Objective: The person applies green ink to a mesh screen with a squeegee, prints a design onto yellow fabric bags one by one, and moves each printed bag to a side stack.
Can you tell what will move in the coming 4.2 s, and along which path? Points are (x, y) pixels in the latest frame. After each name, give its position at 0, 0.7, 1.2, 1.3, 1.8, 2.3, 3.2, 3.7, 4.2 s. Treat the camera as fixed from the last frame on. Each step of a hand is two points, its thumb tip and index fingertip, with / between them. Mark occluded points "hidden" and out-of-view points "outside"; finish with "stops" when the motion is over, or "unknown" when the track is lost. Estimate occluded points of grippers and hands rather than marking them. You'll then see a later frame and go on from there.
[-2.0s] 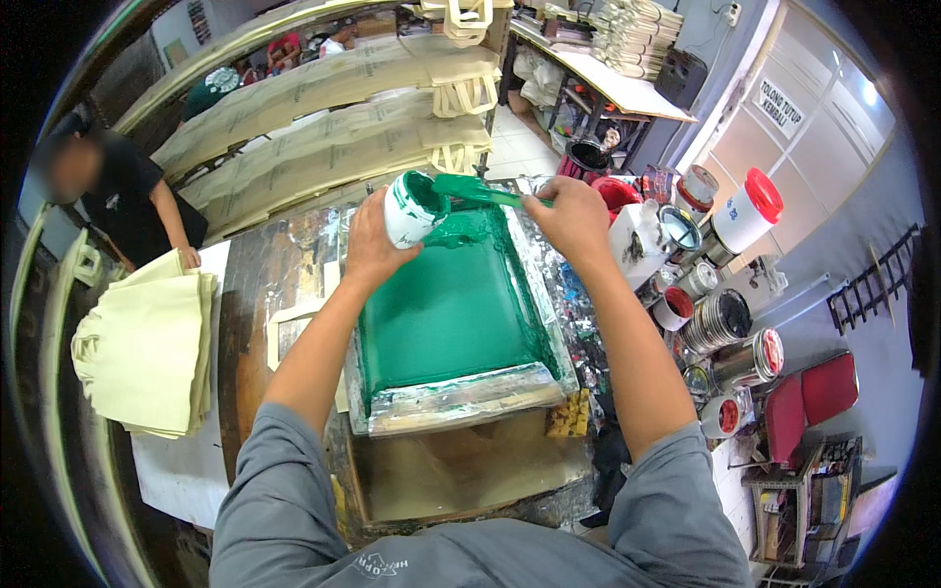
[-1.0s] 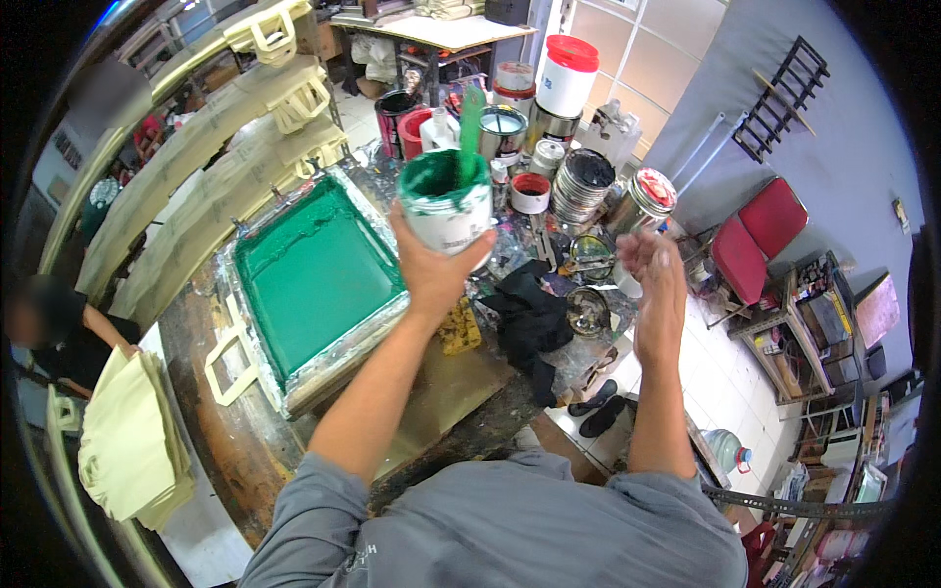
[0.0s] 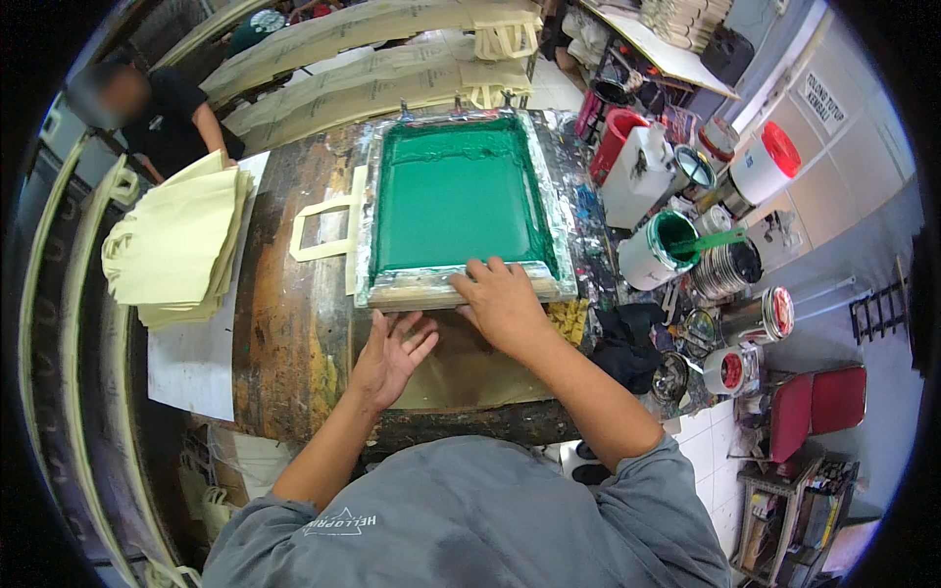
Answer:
mesh printing screen: (459, 206) (413, 144) (454, 116) (452, 116) (427, 176) (450, 211) stops
wooden squeegee: (456, 287) (399, 109) (410, 135) (412, 140) (422, 163) (456, 184) (444, 126) (451, 139) (456, 132)
stained yellow sponge: (568, 319) (568, 319) (601, 400) (614, 398) (592, 386) stops
left hand: (378, 311)/(407, 310) (476, 312)/(468, 262) (581, 423)/(607, 373) (595, 432)/(623, 381) (362, 237)/(347, 198) (414, 332)/(363, 274) stops
right hand: (465, 308)/(459, 280) (428, 117)/(464, 94) (408, 72)/(482, 69) (411, 73)/(483, 73) (450, 179)/(471, 139) (472, 199)/(475, 171) (461, 138)/(458, 110) (473, 147)/(466, 119) (475, 146)/(461, 114)

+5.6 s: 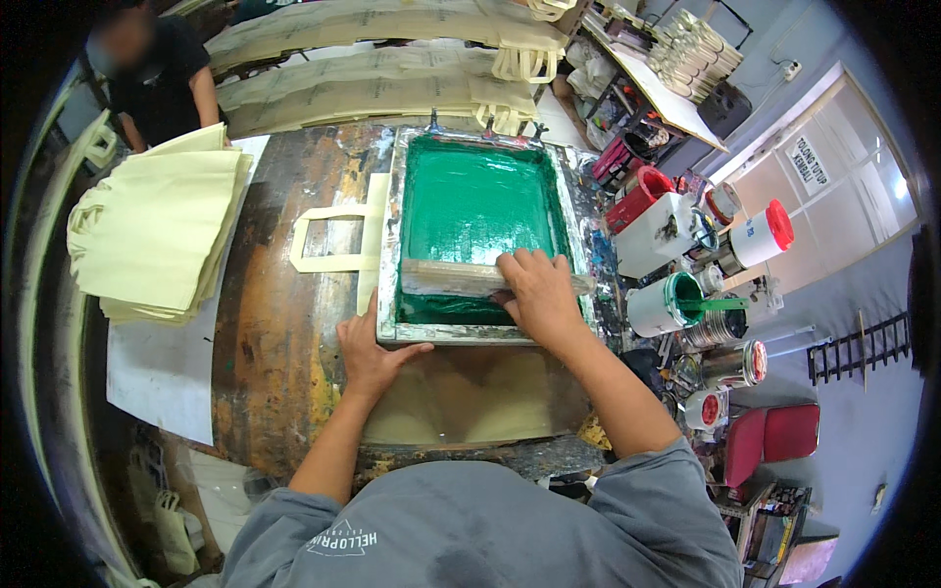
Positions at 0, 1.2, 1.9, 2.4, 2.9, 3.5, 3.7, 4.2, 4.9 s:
mesh printing screen: (481, 232) (481, 232) (481, 232) (481, 232) (481, 232) (487, 228) (478, 194) (466, 134) (478, 133)
wooden squeegee: (493, 281) (484, 145) (481, 155) (482, 231) (482, 295) (490, 292) (507, 178) (510, 91) (504, 79)
yellow fabric bag: (370, 243) (370, 243) (370, 243) (370, 243) (370, 243) (370, 243) (443, 273) (438, 241) (222, 186)
left hand: (430, 350)/(376, 287) (438, 253)/(404, 182) (471, 158)/(440, 142) (469, 238)/(432, 221) (459, 324)/(435, 271) (395, 337)/(350, 293) (420, 285)/(381, 235) (312, 241)/(317, 233) (116, 223)/(108, 198)
right hand: (503, 298)/(504, 271) (494, 157)/(490, 132) (512, 173)/(519, 148) (521, 251)/(525, 220) (520, 311)/(522, 279) (522, 313)/(550, 281) (534, 197)/(587, 195) (555, 100)/(601, 117) (573, 82)/(612, 101)

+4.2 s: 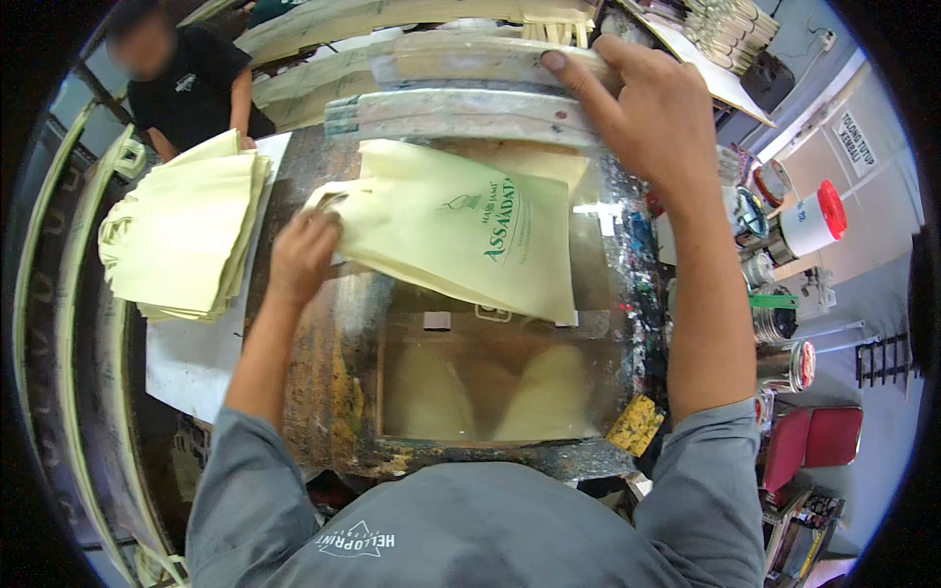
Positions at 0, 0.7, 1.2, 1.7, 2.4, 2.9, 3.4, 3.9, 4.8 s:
mesh printing screen: (470, 115) (489, 113) (514, 99) (505, 92) (478, 96) (500, 86) (483, 95) (509, 96) (494, 95)
wooden squeegee: (500, 62) (497, 50) (518, 32) (511, 31) (494, 36) (509, 23) (511, 46) (537, 37) (524, 43)
yellow fabric bag: (463, 228) (241, 187) (84, 181) (84, 181) (84, 181) (84, 181) hidden hidden hidden
yellow fabric bag: hidden hidden hidden (179, 203) (477, 213) (479, 220) (479, 220) (479, 220) (497, 242)
bunch of yellow fabric bags: hidden hidden hidden (183, 213) (475, 220) (477, 227) (477, 227) (477, 227) (496, 247)
yellow fabric bag: hidden hidden hidden hidden (284, 255) (284, 255) (184, 219) (216, 256) (216, 256)
left hand: (328, 236)/(332, 227) (145, 231)/(135, 209) (249, 255)/(222, 239) (196, 224)/(196, 227) (593, 229)/(587, 224) (213, 255)/(190, 278) (88, 262)/(88, 274) (431, 269)/(429, 237) (490, 217)/(502, 146)
right hand: (549, 65)/(614, 81) (571, 43)/(625, 62) (576, 31)/(614, 43) (558, 31)/(616, 55) (548, 33)/(605, 51) (562, 19)/(605, 22) (554, 44)/(605, 59) (548, 16)/(610, 53) (538, 5)/(594, 57)

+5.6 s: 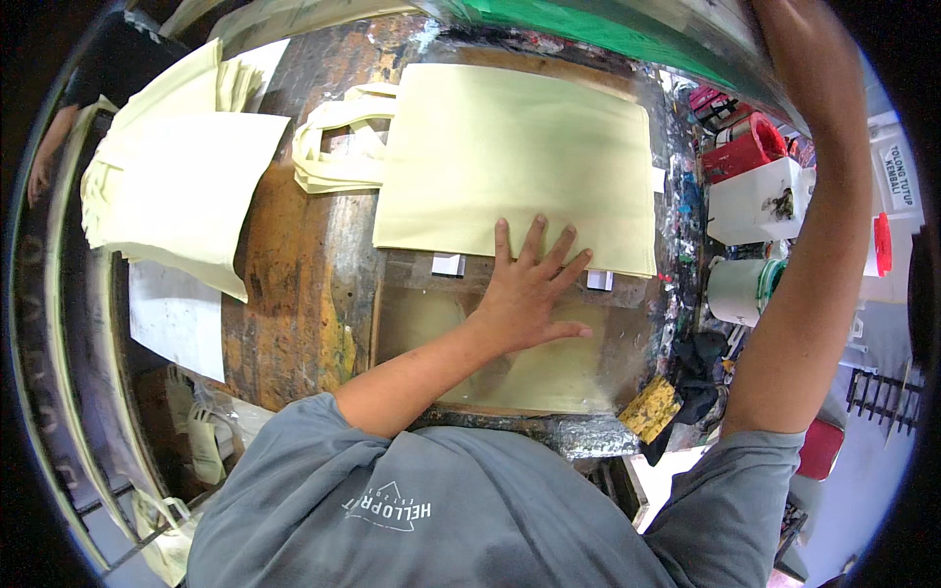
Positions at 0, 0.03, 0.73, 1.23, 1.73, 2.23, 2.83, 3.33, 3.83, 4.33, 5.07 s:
mesh printing screen: (617, 26) (618, 24) (530, 14) (549, 161) (548, 167) (548, 167) (548, 167) (548, 167) (545, 167) (530, 87) (529, 42)
wooden squeegee: outside outside outside (571, 179) (552, 135) (561, 43) (547, 99) (538, 230) (540, 277) (606, 28) outside
yellow fabric bag: (518, 165) (518, 163) (413, 144) (413, 144) (413, 144) (413, 144) (413, 144) (413, 144) (413, 144) (413, 144) (530, 170)
left hand: (586, 334)/(589, 251) (587, 335)/(590, 251) (553, 247)/(480, 146) (457, 290)/(399, 218) (458, 309)/(396, 230) (505, 145)/(454, 43) (531, 100)/(480, 85) (525, 237)/(471, 217) (426, 300)/(393, 243) (433, 247)/(420, 185) (394, 199)/(370, 197)

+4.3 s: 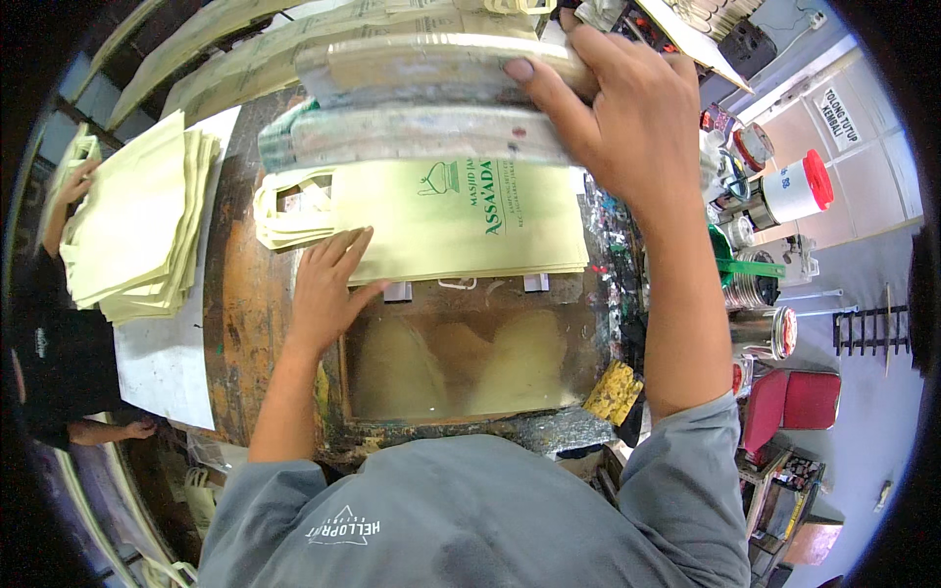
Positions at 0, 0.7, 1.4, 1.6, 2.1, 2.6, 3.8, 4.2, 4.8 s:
mesh printing screen: (434, 129) (428, 92) (466, 72) (454, 63) (452, 66) (473, 182) stops
wooden squeegee: (470, 71) (457, 25) (496, 13) (462, 19) (481, 115) (491, 175) (468, 82) (467, 100) (473, 236)
yellow fabric bag: (459, 213) (451, 198) (180, 214) (180, 214) (180, 214) (180, 214) hidden hidden hidden
yellow fabric bag: hidden hidden (476, 204) (476, 204) (455, 200) (341, 204) stops
left hand: (383, 281)/(363, 228) (345, 245)/(325, 245) (89, 245)/(67, 272) (483, 308)/(453, 239) (534, 322)/(519, 250) (408, 305)/(360, 247) (464, 92)/(437, 54) (458, 105)/(419, 94) (463, 250)/(422, 232)
right hand: (515, 70)/(583, 67) (514, 13)/(598, 61) outside/(589, 49) outside/(585, 33) outside/(591, 34) (534, 215)/(552, 171) (504, 98)/(502, 70) (496, 117)/(503, 88) (518, 254)/(517, 219)

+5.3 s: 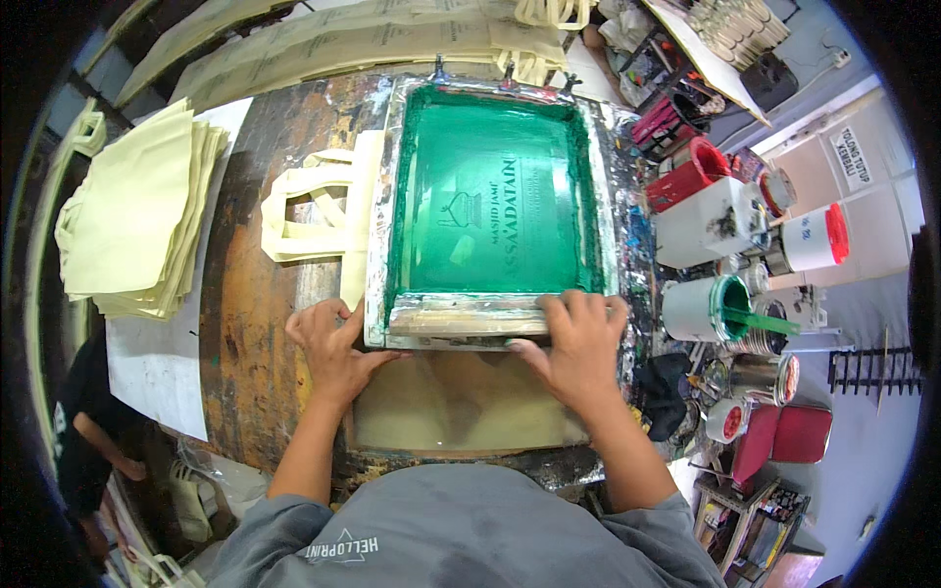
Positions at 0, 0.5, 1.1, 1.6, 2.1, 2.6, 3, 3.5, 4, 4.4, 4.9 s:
mesh printing screen: (494, 213) (466, 157) (489, 112) (490, 66) (473, 66) (497, 207) stops
wooden squeegee: (497, 316) (511, 94) (560, 64) (540, 15) (524, 152) (514, 225) (495, 242) (507, 86) (496, 142) (491, 260) (497, 314)
yellow fabric bag: (362, 213) (362, 213) (366, 217) (136, 497) (136, 497) (136, 497) (136, 497) (136, 497) hidden hidden hidden
bunch of yellow fabric bags: (362, 219) (362, 219) (362, 219) (495, 227) (484, 224) (364, 204) stops
left hand: (401, 353)/(363, 294) (379, 278)/(334, 269) (127, 184)/(135, 180) (515, 342)/(513, 263) (542, 331)/(518, 246) (423, 338)/(371, 275) (424, 355)/(360, 290) (425, 268)/(363, 169) (485, 142)/(436, 131) (479, 276)/(432, 264) (403, 351)/(363, 301)
right hand: (511, 345)/(544, 301) (596, 114)/(651, 107) (600, 73)/(656, 80) outside/(661, 77) outside/(664, 78) (557, 268)/(581, 221) (532, 261)/(545, 231) (531, 109)/(547, 77) (524, 161)/(537, 131) (536, 280)/(539, 246) (525, 333)/(537, 303)

